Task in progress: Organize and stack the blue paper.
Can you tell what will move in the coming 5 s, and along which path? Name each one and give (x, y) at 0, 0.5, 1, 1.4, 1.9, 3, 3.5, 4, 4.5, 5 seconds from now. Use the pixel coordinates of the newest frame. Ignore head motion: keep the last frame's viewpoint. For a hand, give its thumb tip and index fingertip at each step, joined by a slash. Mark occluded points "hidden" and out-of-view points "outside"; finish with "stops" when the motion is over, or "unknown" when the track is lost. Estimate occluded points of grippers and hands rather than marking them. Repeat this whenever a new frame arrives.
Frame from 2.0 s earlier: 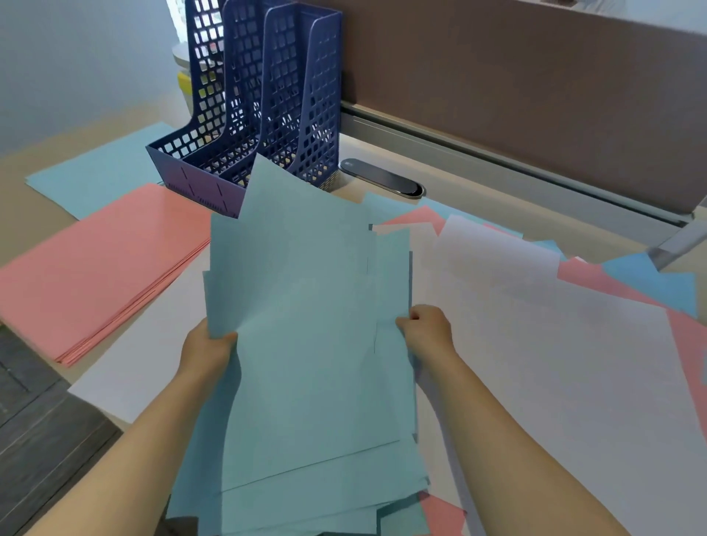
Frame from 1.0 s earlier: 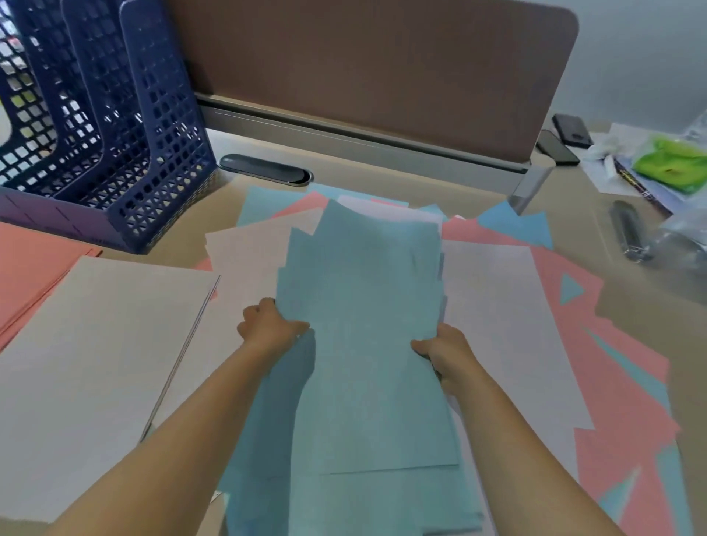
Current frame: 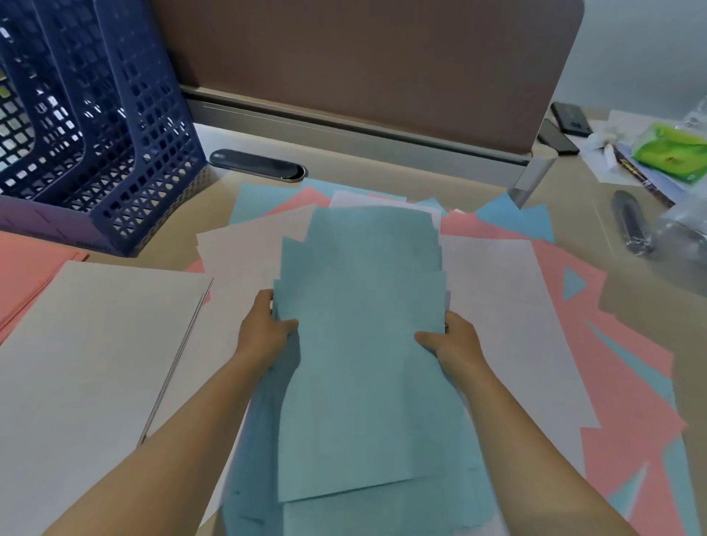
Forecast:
bunch of blue paper sheets: (362, 365) (368, 278) (412, 60) (410, 104) (402, 112) (406, 89) (394, 111) (383, 128) (375, 168) (370, 190)
left hand: (295, 318)/(281, 296) (285, 244)/(291, 221) (308, 114)/(297, 76) (305, 194)/(298, 152) (305, 164)/(294, 127) (318, 138)/(321, 121) (313, 187)/(314, 157) (313, 183)/(311, 155) (319, 203)/(311, 176) (312, 204)/(312, 180)
right hand: (416, 339)/(414, 322) (431, 266)/(428, 231) (460, 156)/(477, 119) (443, 188)/(457, 157) (451, 163)/(481, 121) (464, 121)/(467, 103) (551, 25)/(538, 35) (536, 29)/(540, 43) (503, 39)/(505, 54) (461, 92)/(480, 31)

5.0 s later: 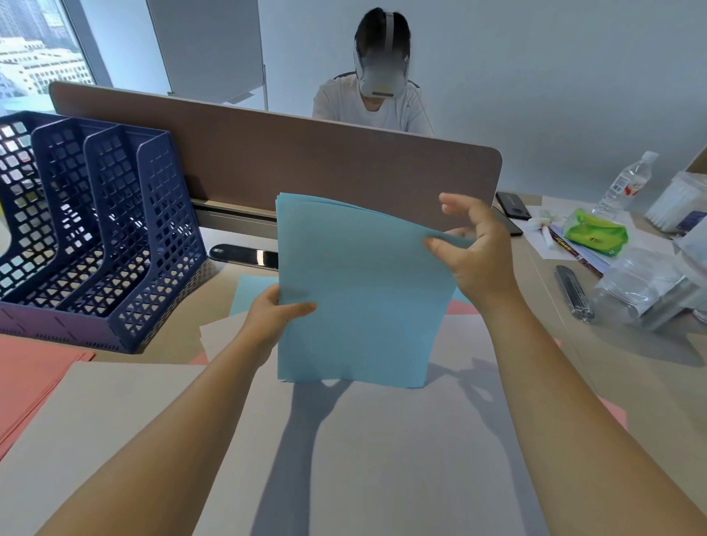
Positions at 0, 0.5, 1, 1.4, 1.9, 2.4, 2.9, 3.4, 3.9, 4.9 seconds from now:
bunch of blue paper sheets: (362, 296) (364, 297) (367, 293) (368, 270) (372, 288) (243, 267) outside outside outside outside
left hand: (313, 304)/(312, 284) (314, 320)/(314, 300) (315, 312)/(314, 289) (314, 307)/(309, 288) (323, 368)/(313, 346) (167, 369)/(165, 350) outside outside outside outside
right hand: (425, 232)/(433, 199) (411, 313)/(410, 294) (415, 317)/(417, 296) (408, 306)/(414, 286) (393, 369)/(393, 356) (304, 335)/(295, 317) outside outside outside outside

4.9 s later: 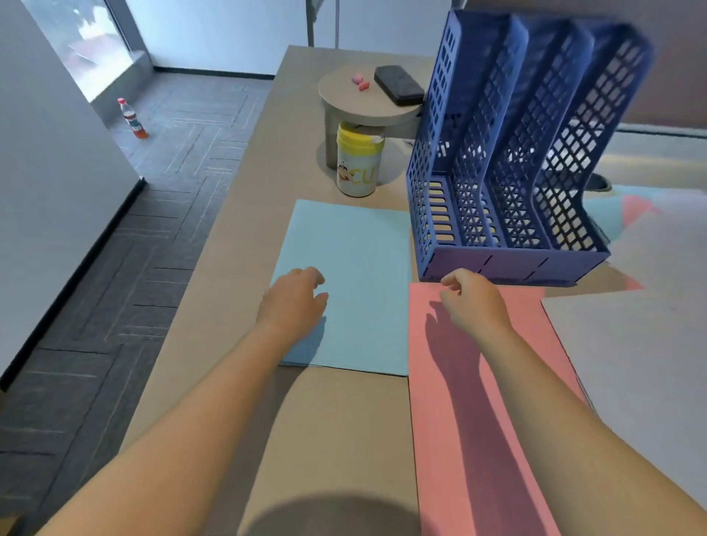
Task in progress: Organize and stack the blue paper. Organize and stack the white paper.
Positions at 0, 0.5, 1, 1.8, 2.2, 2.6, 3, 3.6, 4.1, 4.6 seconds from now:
bunch of white paper sheets: (668, 254) (668, 254) (668, 254) outside outside outside outside outside outside outside
left hand: (321, 287)/(317, 273) (579, 301)/(567, 286) outside (706, 300)/(673, 280) (686, 290)/(670, 288) outside outside/(701, 291) outside outside outside/(697, 314)
right hand: (446, 287)/(442, 278) outside outside outside outside outside outside outside outside outside

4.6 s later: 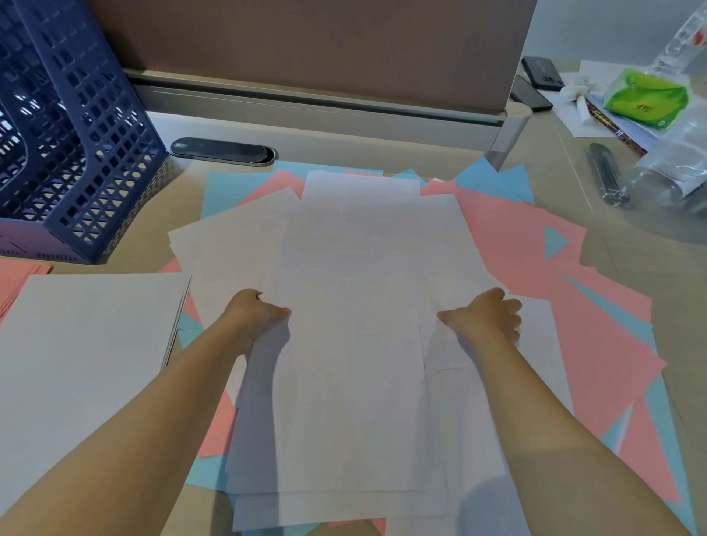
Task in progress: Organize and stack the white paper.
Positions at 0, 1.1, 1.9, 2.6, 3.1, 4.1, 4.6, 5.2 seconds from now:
bunch of white paper sheets: (348, 354) (331, 347) (335, 323) (334, 334) (316, 306) (428, 395) (463, 383) (343, 282)
left hand: (286, 309)/(270, 306) (262, 311)/(256, 316) (255, 290)/(252, 301) (283, 289)/(279, 295) (244, 276)/(251, 262) (359, 347)/(357, 340) (418, 359)/(412, 347) (276, 262)/(272, 261)
right hand: (440, 311)/(490, 301) (400, 313)/(394, 332) (438, 306)/(433, 308) (414, 282)/(410, 282) (377, 292)/(385, 281) (526, 389)/(540, 373) (530, 363)/(542, 373) (409, 278)/(418, 276)

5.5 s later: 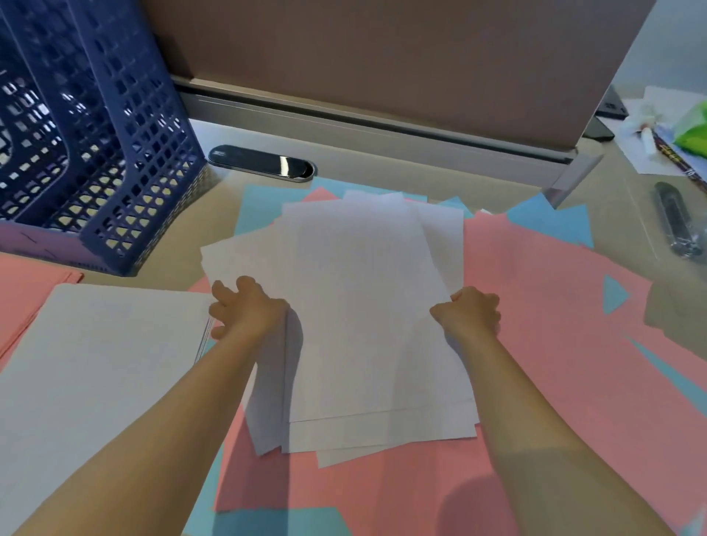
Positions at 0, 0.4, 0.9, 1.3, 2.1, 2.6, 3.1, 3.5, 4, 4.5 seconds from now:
bunch of white paper sheets: (359, 320) (362, 307) (363, 338) (357, 344) (379, 202) (424, 144) (436, 188) (418, 221) (417, 214) (417, 211)
left hand: (277, 299)/(246, 282) (258, 294)/(255, 288) (293, 261)/(281, 263) (307, 306)/(300, 277) (290, 199)/(293, 180) (342, 181)/(340, 138) (388, 181)/(379, 138) (357, 246)/(356, 210) (357, 183)/(354, 147) (365, 236)/(357, 198)
right hand: (443, 313)/(446, 305) (441, 305)/(438, 285) (433, 312)/(423, 312) (409, 300)/(416, 283) (466, 221)/(468, 203) (514, 210)/(521, 173) (522, 188)/(530, 167) (488, 250)/(486, 235) (501, 208)/(516, 186) (479, 241)/(493, 219)

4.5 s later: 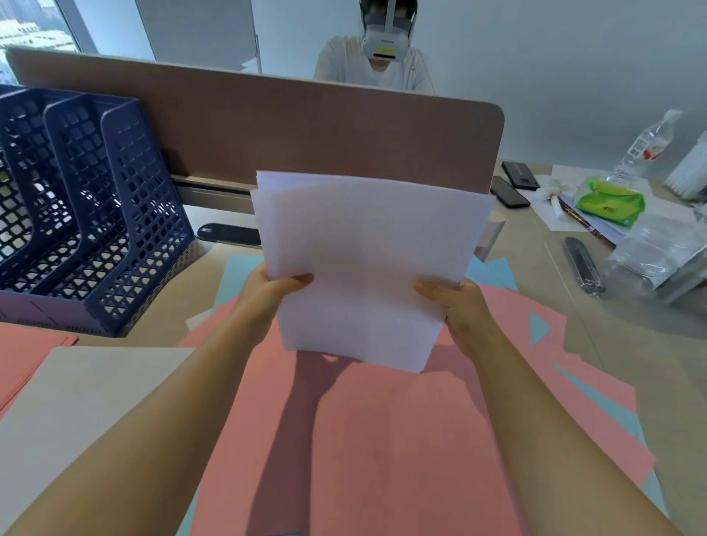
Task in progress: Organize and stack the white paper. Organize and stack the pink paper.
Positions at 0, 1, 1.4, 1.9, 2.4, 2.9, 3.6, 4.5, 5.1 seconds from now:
bunch of white paper sheets: (362, 269) (272, 349) (132, 453) (119, 467) (91, 438) stops
bunch of pink paper sheets: (381, 398) (381, 398) (381, 398) (381, 398) (381, 398) (381, 398) (419, 418) (368, 380) (333, 356)
left hand: (318, 287)/(312, 260) (176, 376)/(179, 362) outside outside (136, 411)/(150, 386) (310, 405)/(295, 369) (342, 392)/(299, 356) (289, 328)/(275, 340) (309, 350)/(281, 330)
right hand: (405, 287)/(413, 271) (349, 355)/(339, 348) (206, 426)/(193, 422) (175, 443)/(170, 439) (283, 412)/(294, 392) (445, 424)/(488, 399) (429, 389)/(467, 361) (440, 365)/(463, 355) (396, 363)/(411, 355)

